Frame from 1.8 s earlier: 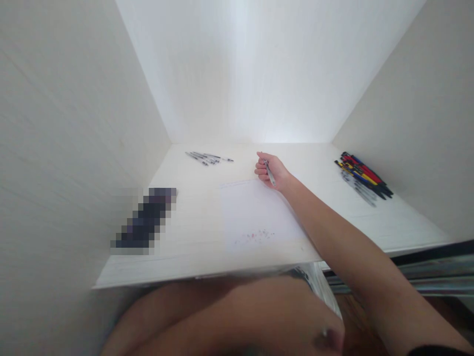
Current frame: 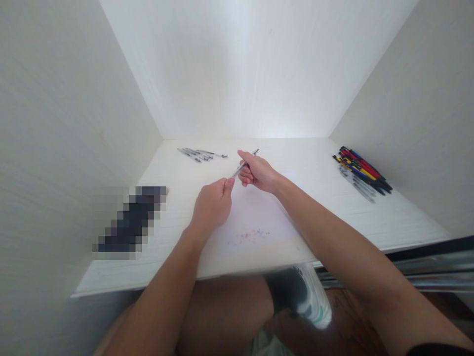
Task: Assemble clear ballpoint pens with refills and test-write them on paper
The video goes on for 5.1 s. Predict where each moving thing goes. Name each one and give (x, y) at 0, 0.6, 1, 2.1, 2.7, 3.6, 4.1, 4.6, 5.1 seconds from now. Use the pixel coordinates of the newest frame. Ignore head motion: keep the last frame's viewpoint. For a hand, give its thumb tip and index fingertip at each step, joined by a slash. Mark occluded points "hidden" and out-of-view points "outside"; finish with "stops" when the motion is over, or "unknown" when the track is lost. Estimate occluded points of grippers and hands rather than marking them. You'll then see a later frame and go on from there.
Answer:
clear pen front grip section: (235, 174) (234, 174) (231, 174) (230, 172) (230, 172) (229, 173) (224, 173) stops
left hand: (231, 178)/(227, 196) (230, 174)/(229, 199) (233, 177)/(228, 190) (234, 179)/(225, 176) (227, 171)/(225, 182) (225, 172)/(225, 187) (217, 167)/(222, 190) (222, 167)/(224, 186) (221, 169)/(223, 186)
right hand: (237, 151)/(250, 167) (237, 147)/(251, 169) (238, 145)/(250, 168) (237, 146)/(252, 166) (235, 149)/(250, 168) (233, 158)/(238, 166) (236, 166)/(234, 164) (256, 130)/(236, 160) (235, 159)/(238, 160)

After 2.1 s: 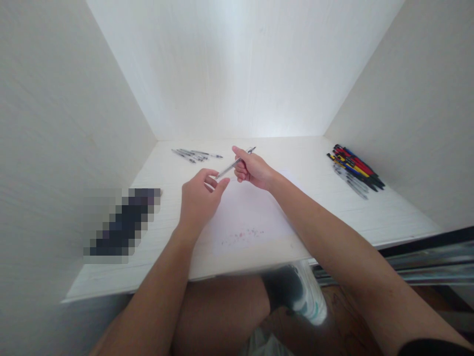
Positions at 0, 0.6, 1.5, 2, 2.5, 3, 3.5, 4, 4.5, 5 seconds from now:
clear pen barrel: (241, 159) (241, 160) (242, 159) (241, 160) (241, 158) (239, 158) (239, 156) (240, 154) (236, 165) (236, 171)
black ink pen refill: hidden hidden hidden hidden hidden (224, 167) (220, 166) (205, 166) (202, 184) (193, 180)
clear pen front grip section: (224, 172) (223, 172) (222, 173) (217, 173) (218, 171) (217, 172) (209, 173) (190, 170) (183, 184) (175, 184)
black pen click plunger: (253, 149) (252, 151) (251, 152) (251, 154) (249, 153) (247, 153) (245, 151) (247, 153) (242, 163) (228, 180)
left hand: (227, 179)/(219, 176) (220, 171)/(219, 182) (218, 172)/(219, 187) (210, 167)/(215, 190) (214, 167)/(218, 186) (213, 169)/(217, 186) (208, 168)/(211, 183) (194, 168)/(191, 169) (179, 175)/(175, 174) (170, 181)/(166, 177)
right hand: (230, 145)/(245, 165) (228, 149)/(243, 168) (225, 158)/(231, 165) (229, 166)/(227, 164) (248, 130)/(229, 160) (228, 159)/(231, 160) (232, 156)/(232, 149) (236, 155)/(239, 146) (230, 168)/(230, 159) (229, 180)/(229, 176)

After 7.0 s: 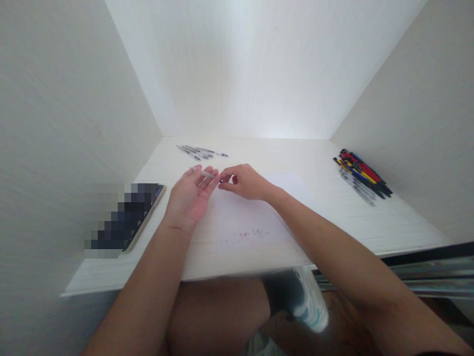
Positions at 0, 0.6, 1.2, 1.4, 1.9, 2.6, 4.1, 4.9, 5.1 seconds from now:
black ink pen refill: (224, 180) (237, 185) (246, 190) (247, 191) (261, 183) (266, 161) (276, 218) stops
clear pen front grip section: (208, 176) (211, 178) (211, 176) (213, 175) (217, 181) (222, 186) stops
left hand: (202, 169)/(200, 164) (211, 172)/(208, 168) (220, 176)/(221, 171) (222, 178)/(222, 174) (226, 182)/(224, 180) (226, 196)/(225, 191) unknown
right hand: (220, 186)/(217, 184) (233, 188)/(223, 187) (243, 191)/(236, 193) (245, 192)/(236, 193) (247, 183)/(239, 186) (255, 158)/(248, 169) (266, 226)/(265, 229) stops

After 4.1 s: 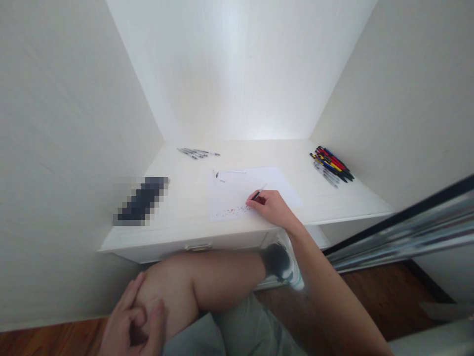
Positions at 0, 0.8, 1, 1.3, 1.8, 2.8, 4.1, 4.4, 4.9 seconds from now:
black ink pen refill: (256, 196) (256, 196) (255, 196) (257, 193) (273, 183) (278, 182) stops
small pen spring: (223, 181) (223, 181) (223, 181) (223, 181) hidden hidden (260, 186) stops
right hand: (247, 202)/(247, 206) (248, 201)/(248, 205) (248, 202)/(248, 206) (249, 198)/(249, 202) (262, 185)/(261, 189) (266, 182)/(264, 185) (270, 181)/(271, 181) (266, 183)/(266, 184) (266, 183)/(266, 183)

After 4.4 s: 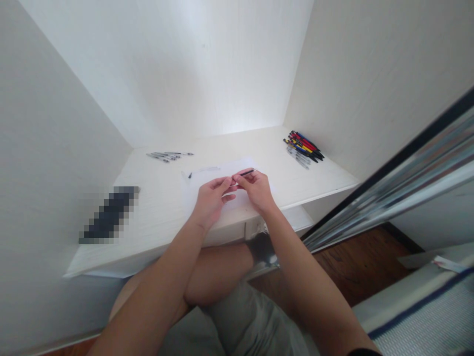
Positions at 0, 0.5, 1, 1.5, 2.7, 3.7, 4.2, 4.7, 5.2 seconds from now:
clear pen barrel: (210, 168) (210, 168) (210, 168) (210, 168) (210, 168) (210, 168) (210, 168) (207, 169) (199, 174)
black ink pen refill: (247, 173) (248, 172) (247, 172) (235, 176) (225, 177) (197, 178) (183, 175) (180, 174) (169, 179)
clear pen front grip section: (183, 176) (183, 176) (182, 174) (209, 185) (211, 196) (198, 192) (186, 189) (181, 189) (173, 193)
small pen spring: (232, 180) (234, 178) (233, 180) (219, 183) hidden hidden hidden hidden hidden
left hand: (233, 178)/(234, 180) (224, 173)/(221, 170) (191, 175)/(190, 173) (210, 181)/(205, 179) (220, 195)/(218, 195) (204, 180)/(199, 173) (189, 177)/(185, 172) (182, 177)/(181, 172) (174, 182)/(170, 177)
right hand: (234, 176)/(236, 176) (236, 175)/(237, 176) (235, 176)/(238, 177) (222, 177)/(227, 176) (215, 184)/(217, 188) (219, 177)/(218, 182) (206, 164)/(203, 162) (207, 167)/(204, 165) (191, 177)/(187, 176)

